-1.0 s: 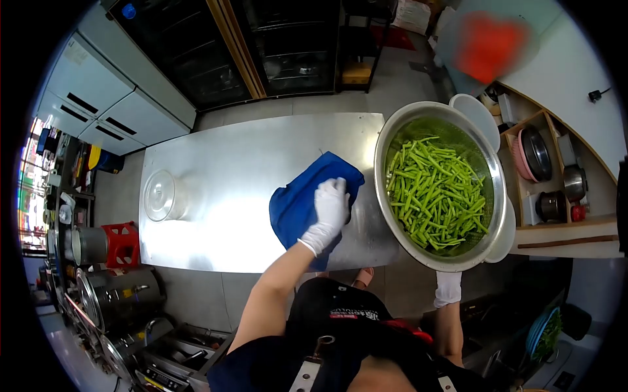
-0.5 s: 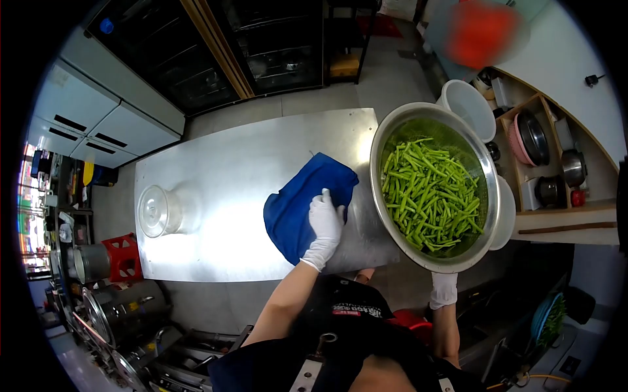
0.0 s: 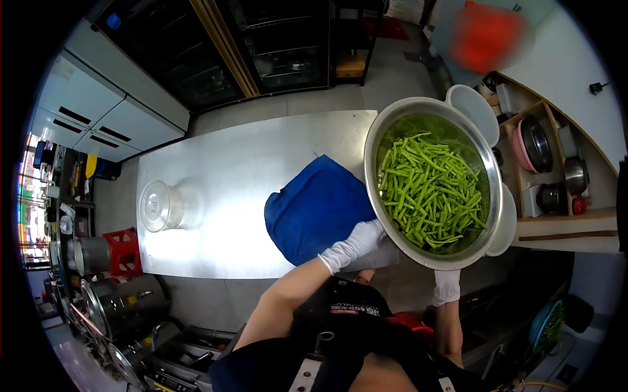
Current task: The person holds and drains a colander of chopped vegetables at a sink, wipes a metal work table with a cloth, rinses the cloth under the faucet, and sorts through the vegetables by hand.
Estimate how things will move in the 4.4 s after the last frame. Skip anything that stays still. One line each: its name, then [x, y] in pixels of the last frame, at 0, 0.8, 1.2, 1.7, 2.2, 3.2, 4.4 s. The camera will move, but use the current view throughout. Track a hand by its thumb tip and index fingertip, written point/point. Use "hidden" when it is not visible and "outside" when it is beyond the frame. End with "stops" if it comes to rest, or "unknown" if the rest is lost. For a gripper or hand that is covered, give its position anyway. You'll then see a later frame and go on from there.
steel basin of chopped green beans: [433, 183] [358, 190] [350, 195] [346, 193] stops
left hand: [375, 228]/[378, 223] [279, 176]/[277, 166] [270, 160]/[267, 146] [350, 220]/[353, 203] [321, 208]/[317, 197] [345, 219]/[335, 213] [368, 163]/[372, 153]
right hand: [446, 253]/[448, 241] [387, 251]/[390, 234] [379, 241]/[382, 229] [428, 214]/[423, 210] [387, 221]/[390, 219] [369, 182]/[363, 181] [383, 164]/[385, 166]

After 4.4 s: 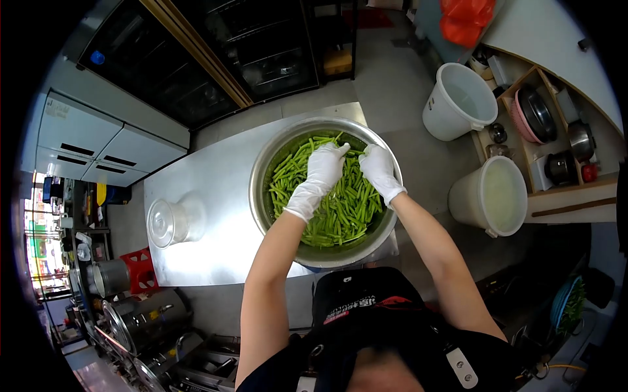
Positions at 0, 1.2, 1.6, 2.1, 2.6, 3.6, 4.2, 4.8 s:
small green bean scrap: hidden [359, 143] [373, 163] [513, 270] hidden hidden hidden hidden
left hand: [342, 157]/[346, 146] [354, 151]/[351, 145] [353, 163]/[351, 159] [335, 162]/[330, 144] [452, 239]/[447, 217] [490, 300]/[494, 295] [399, 297]/[396, 293] [414, 279]/[404, 271]
right hand: [361, 156]/[364, 158] [365, 146]/[366, 144] [373, 158]/[374, 160] [510, 260]/[510, 259] outside [464, 388]/[462, 388] [407, 330]/[407, 324] [462, 294]/[462, 296]

